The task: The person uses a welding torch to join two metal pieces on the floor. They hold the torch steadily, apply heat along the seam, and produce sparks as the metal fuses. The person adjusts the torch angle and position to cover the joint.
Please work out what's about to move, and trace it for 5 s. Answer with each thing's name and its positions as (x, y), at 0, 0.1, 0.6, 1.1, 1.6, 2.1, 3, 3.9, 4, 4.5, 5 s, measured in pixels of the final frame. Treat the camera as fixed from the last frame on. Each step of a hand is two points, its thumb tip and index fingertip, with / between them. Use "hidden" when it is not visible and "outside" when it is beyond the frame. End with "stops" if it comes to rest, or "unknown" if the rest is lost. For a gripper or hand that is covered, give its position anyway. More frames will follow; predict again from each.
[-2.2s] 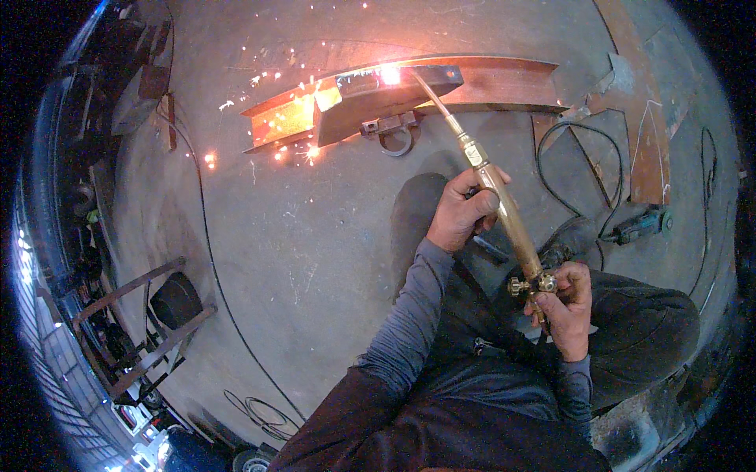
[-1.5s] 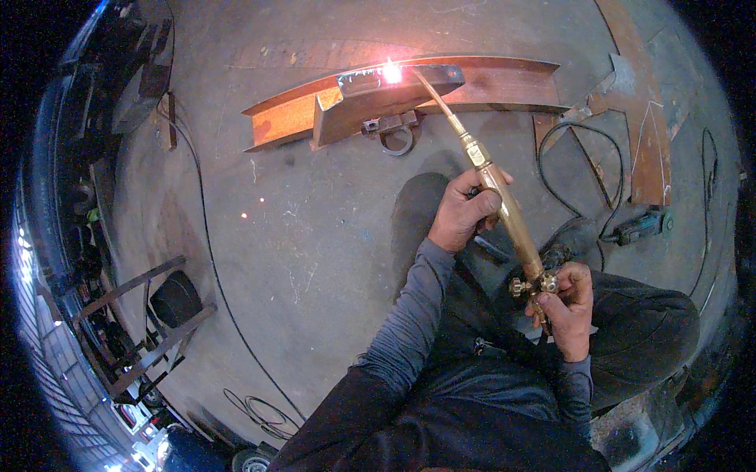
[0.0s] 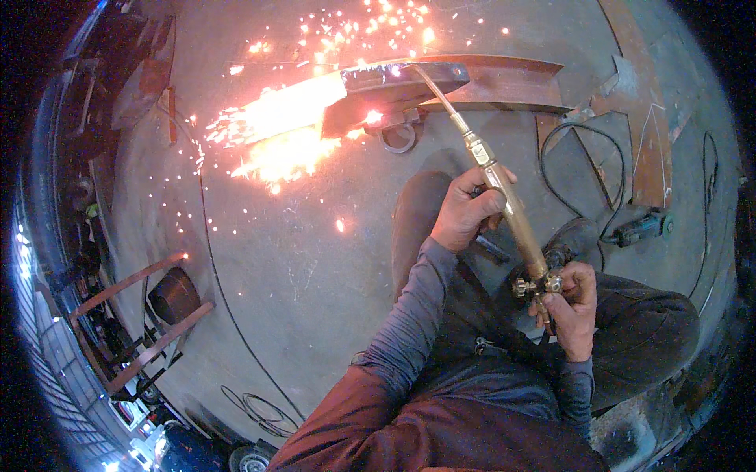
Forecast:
brass gas welding torch: (497, 179) (496, 180) (525, 159) (510, 165) stops
left hand: (503, 194)/(508, 179) (503, 194)/(508, 179) (529, 177)/(533, 164) (516, 188)/(523, 169) (517, 187)/(521, 171) stops
right hand: (548, 293)/(562, 274) (547, 293)/(562, 276) (587, 292)/(605, 273) (578, 289)/(593, 270) (578, 288)/(591, 267) (576, 287)/(591, 265) (577, 286)/(591, 265) (582, 286)/(588, 259) (582, 285)/(588, 259) (578, 285)/(591, 263) (579, 287)/(593, 263)

